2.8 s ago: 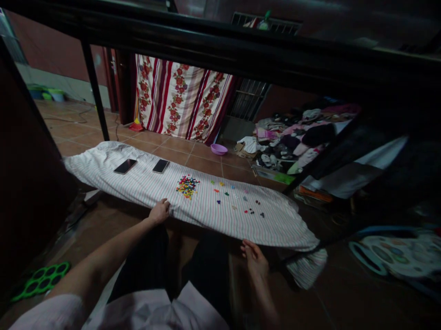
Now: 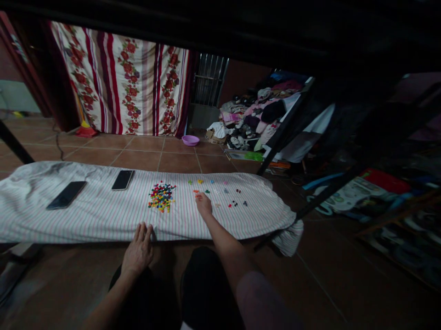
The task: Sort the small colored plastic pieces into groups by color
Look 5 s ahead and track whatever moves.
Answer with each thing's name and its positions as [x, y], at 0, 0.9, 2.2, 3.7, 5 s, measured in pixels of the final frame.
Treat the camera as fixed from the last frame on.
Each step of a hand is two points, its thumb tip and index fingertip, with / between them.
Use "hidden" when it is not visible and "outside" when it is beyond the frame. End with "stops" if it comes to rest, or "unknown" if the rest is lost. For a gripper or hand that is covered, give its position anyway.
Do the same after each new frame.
left hand: [148, 246]/[150, 228] [146, 228]/[146, 215] unknown
right hand: [198, 199]/[195, 196] [201, 195]/[198, 195] [173, 208]/[168, 208] [171, 211]/[169, 209] [191, 201]/[189, 198]

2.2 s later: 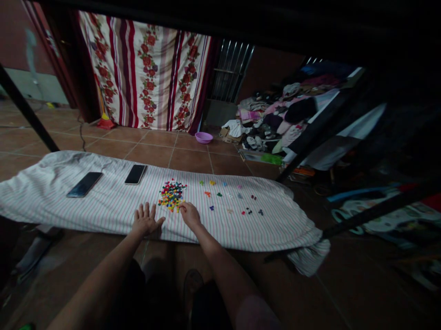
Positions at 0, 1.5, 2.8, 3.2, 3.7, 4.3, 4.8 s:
dark green plastic piece: hidden hidden [201, 199] [216, 195] hidden hidden [220, 194]
right hand: [183, 209]/[178, 207] [180, 212]/[178, 209] [202, 203]/[200, 199] [216, 200]/[213, 198] [211, 198]/[209, 195] [211, 198]/[209, 194] [194, 201]/[190, 198]

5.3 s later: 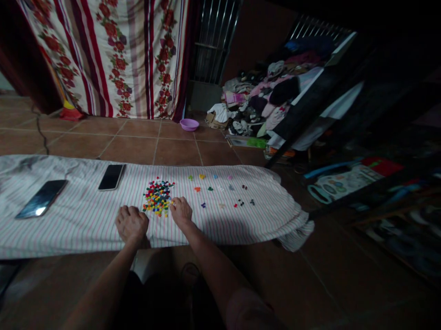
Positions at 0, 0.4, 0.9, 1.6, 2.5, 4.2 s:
yellow plastic piece: hidden [172, 205] [176, 206] [206, 178] [203, 177] [203, 177]
left hand: [138, 212]/[135, 210] [139, 212]/[135, 210] [139, 212]/[136, 210] [139, 212]/[136, 210] [139, 212]/[136, 210] [147, 205]/[146, 195]
right hand: [171, 205]/[172, 202] [173, 208]/[171, 206] [178, 210]/[173, 209] [208, 181]/[205, 180] [186, 203]/[182, 201] unknown

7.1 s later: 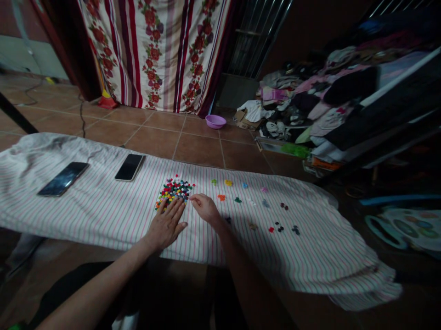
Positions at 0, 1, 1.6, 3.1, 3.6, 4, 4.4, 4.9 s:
gray plastic piece: hidden hidden [183, 193] [214, 196] [282, 209] [304, 231] stops
left hand: [184, 224]/[187, 206] [176, 213]/[182, 204] [174, 213]/[181, 205] [186, 212]/[186, 198] stops
right hand: [193, 201]/[188, 201] [188, 200]/[182, 200] [186, 199]/[181, 196] [214, 201]/[211, 198] [282, 214]/[280, 210] [308, 235]/[306, 232] [308, 236]/[301, 230] [232, 223]/[232, 216]

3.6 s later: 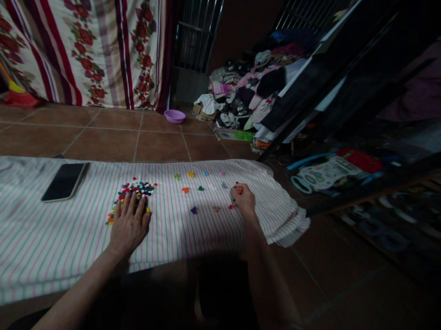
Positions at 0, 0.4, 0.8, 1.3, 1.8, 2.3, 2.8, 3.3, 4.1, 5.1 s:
dark blue plastic pieces: [194, 210] [194, 210] [194, 210] [194, 210] [187, 213] stops
tan plastic pieces: [216, 208] [216, 208] [216, 208] [216, 208] [216, 208] [216, 208] [217, 208] [205, 211] stops
red plastic pieces: [231, 207] [231, 207] [231, 207] [231, 207] [231, 207] [231, 207] [231, 207] [231, 207] hidden [217, 209]
gray plastic piece: [235, 187] [253, 200] stops
right hand: [236, 191]/[235, 188] [256, 202]/[255, 200] [256, 203]/[252, 200] [198, 211]/[197, 204] [185, 214]/[184, 216] [180, 219]/[177, 213] [218, 214]/[217, 205] [205, 213]/[204, 215] [228, 205]/[223, 203] [219, 214]/[215, 215]

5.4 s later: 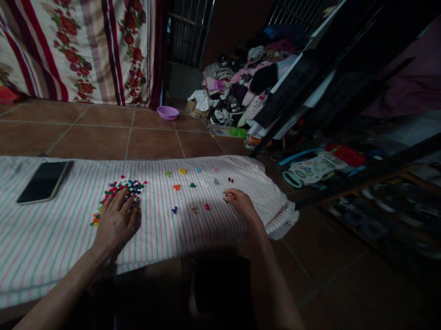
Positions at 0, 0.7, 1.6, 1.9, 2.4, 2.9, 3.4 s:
right hand: [227, 199]/[223, 195] [227, 203]/[222, 201] [224, 205]/[221, 205] [223, 207]/[219, 205] [222, 205]/[221, 206] [224, 199]/[224, 200] [237, 196]/[240, 191]

